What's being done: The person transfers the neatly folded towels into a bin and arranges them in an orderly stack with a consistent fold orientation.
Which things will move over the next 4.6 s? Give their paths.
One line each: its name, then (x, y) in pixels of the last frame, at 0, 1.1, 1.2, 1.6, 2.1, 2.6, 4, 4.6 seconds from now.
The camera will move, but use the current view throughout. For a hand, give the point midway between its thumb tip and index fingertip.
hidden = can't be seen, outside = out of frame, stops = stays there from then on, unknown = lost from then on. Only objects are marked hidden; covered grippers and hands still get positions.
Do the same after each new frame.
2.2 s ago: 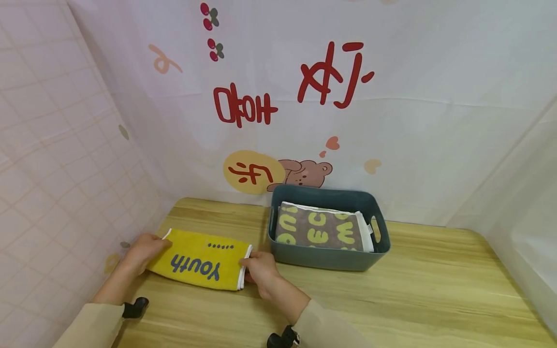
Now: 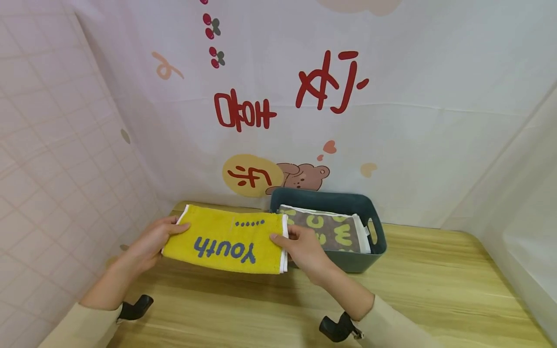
yellow Youth towel: (226, 240) (276, 217) (281, 216) (301, 212) (317, 208) (327, 212) (324, 222) (324, 222)
left hand: (191, 225) (233, 204) (238, 203) (258, 199) (274, 196) (285, 199) (287, 204) (288, 203)
right hand: (270, 234) (323, 214) (329, 212) (346, 208) (361, 207) (370, 209) (363, 213) (364, 212)

